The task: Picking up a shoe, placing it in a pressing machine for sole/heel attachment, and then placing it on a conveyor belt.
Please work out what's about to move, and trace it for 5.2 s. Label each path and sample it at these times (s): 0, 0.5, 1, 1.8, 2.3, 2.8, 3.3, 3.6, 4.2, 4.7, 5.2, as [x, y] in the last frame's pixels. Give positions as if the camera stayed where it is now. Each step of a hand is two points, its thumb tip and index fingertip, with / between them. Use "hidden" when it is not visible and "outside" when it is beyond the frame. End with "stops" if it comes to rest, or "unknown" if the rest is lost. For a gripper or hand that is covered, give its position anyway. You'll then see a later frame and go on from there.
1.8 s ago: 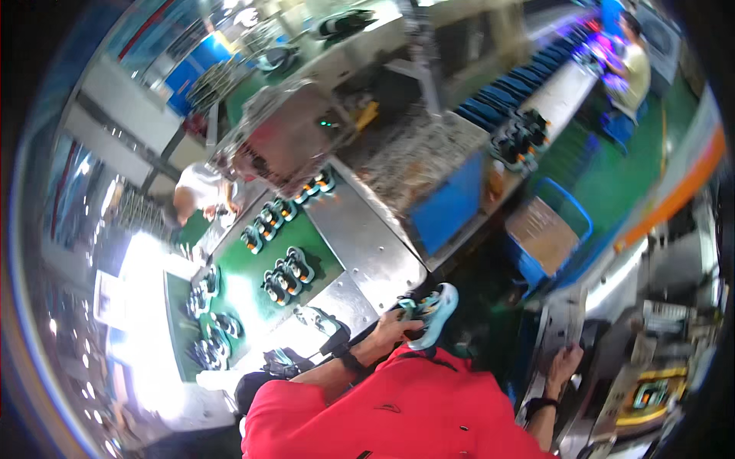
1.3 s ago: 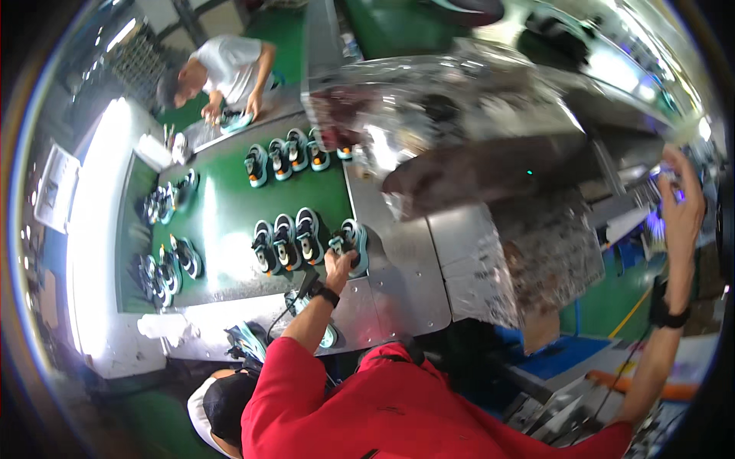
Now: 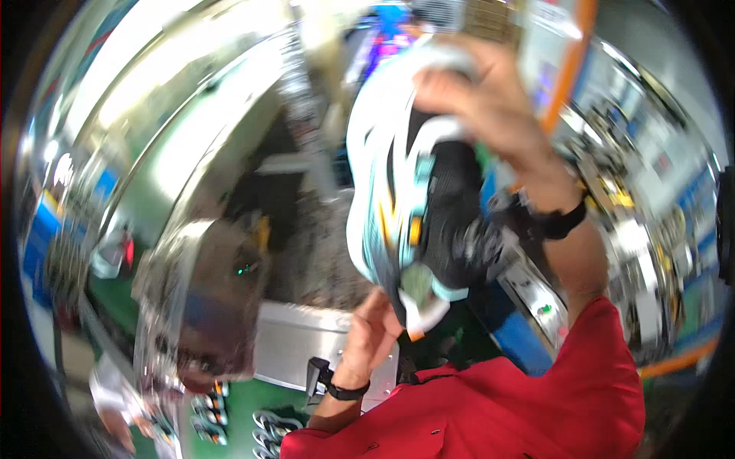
black and turquoise sneaker: [416, 189] [622, 294] [660, 339] [624, 259] [627, 251] [627, 251] hidden hidden hidden hidden hidden
black and turquoise sneaker: hidden [675, 295] [645, 270] [640, 230] [578, 256] [485, 364] [300, 424] [274, 413] [274, 423] hidden hidden
black and turquoise sneaker: [99, 269] [99, 269] [99, 269] [99, 269] [99, 269] [99, 269] [99, 269] [97, 254] [88, 254] [529, 313] [657, 314]
left hand: [353, 322]/[400, 281] [610, 300]/[604, 289] [633, 285]/[625, 278] [603, 263]/[594, 256] [541, 295]/[530, 287] [462, 378]/[456, 377] [310, 428]/[306, 433] [300, 416]/[291, 428] [294, 418]/[280, 429] [480, 309]/[513, 302] [645, 323]/[639, 294]
right hand: [405, 90]/[405, 72] [626, 314]/[623, 296] [661, 345]/[664, 344] [629, 251]/[634, 252] [604, 265]/[604, 264] [546, 297]/[546, 292] [360, 150]/[348, 138] [105, 220]/[109, 181] [137, 156]/[75, 153] [568, 272]/[572, 258] [647, 327]/[647, 316]

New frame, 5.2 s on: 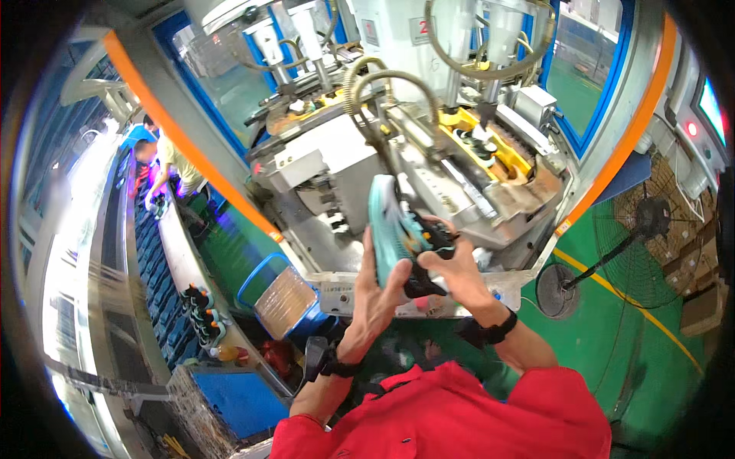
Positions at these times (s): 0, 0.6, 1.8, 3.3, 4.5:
black and turquoise sneaker: [407, 238] [543, 195] [384, 158] hidden hidden
black and turquoise sneaker: [477, 143] [425, 144] [287, 348] outside outside
left hand: [405, 262]/[372, 231] [441, 162]/[421, 156] [309, 371]/[310, 362] outside [221, 457]/[209, 428]
right hand: [419, 258]/[426, 223] [552, 211]/[564, 193] [365, 279]/[363, 277] unknown

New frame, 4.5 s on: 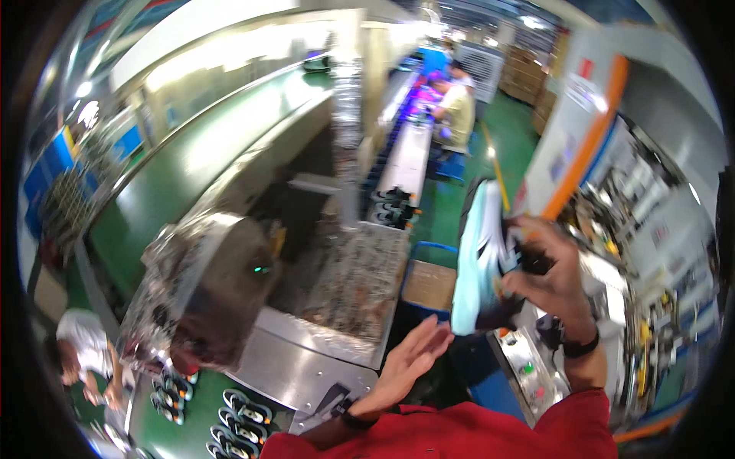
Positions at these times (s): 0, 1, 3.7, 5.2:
black and turquoise sneaker: [490, 258] [618, 411] hidden hidden
black and turquoise sneaker: hidden [594, 333] [402, 386] [185, 343]
left hand: [431, 355]/[432, 320] [596, 352]/[591, 338] [414, 397]/[407, 391] [286, 383]/[294, 377]
right hand: [505, 277]/[514, 222] [618, 422]/[624, 421] [647, 303]/[649, 301] [241, 103]/[258, 94]

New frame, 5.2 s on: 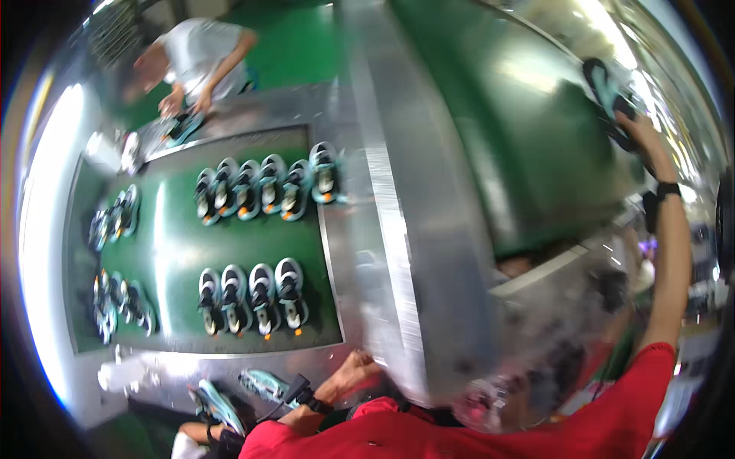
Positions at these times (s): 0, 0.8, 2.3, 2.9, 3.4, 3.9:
black and turquoise sneaker: [611, 103] outside outside outside hidden hidden
black and turquoise sneaker: hidden hidden outside outside [364, 348] [303, 186]
left hand: [389, 366]/[394, 358] outside outside outside/[456, 457] [347, 325]/[345, 320] [310, 196]/[294, 191]
right hand: [617, 115]/[626, 124] outside outside outside [634, 351]/[639, 343] [630, 135]/[633, 136]

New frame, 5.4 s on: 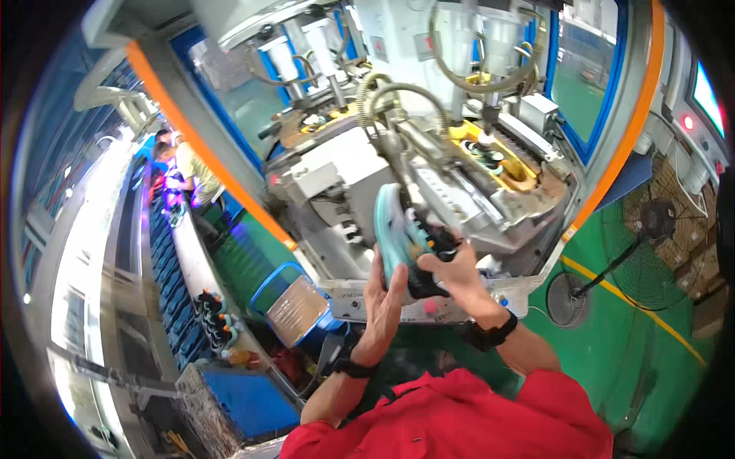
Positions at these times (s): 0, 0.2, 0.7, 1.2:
black and turquoise sneaker: [410, 242] [507, 204] [542, 177] [426, 169]
black and turquoise sneaker: [485, 155] [485, 155] [435, 155] [305, 215]
left hand: [398, 266]/[383, 247] [458, 191]/[447, 188] [441, 175]/[430, 174] [312, 274]/[314, 265]
right hand: [416, 263]/[424, 231] [514, 215]/[522, 195] [542, 174]/[554, 160] [424, 158]/[435, 150]

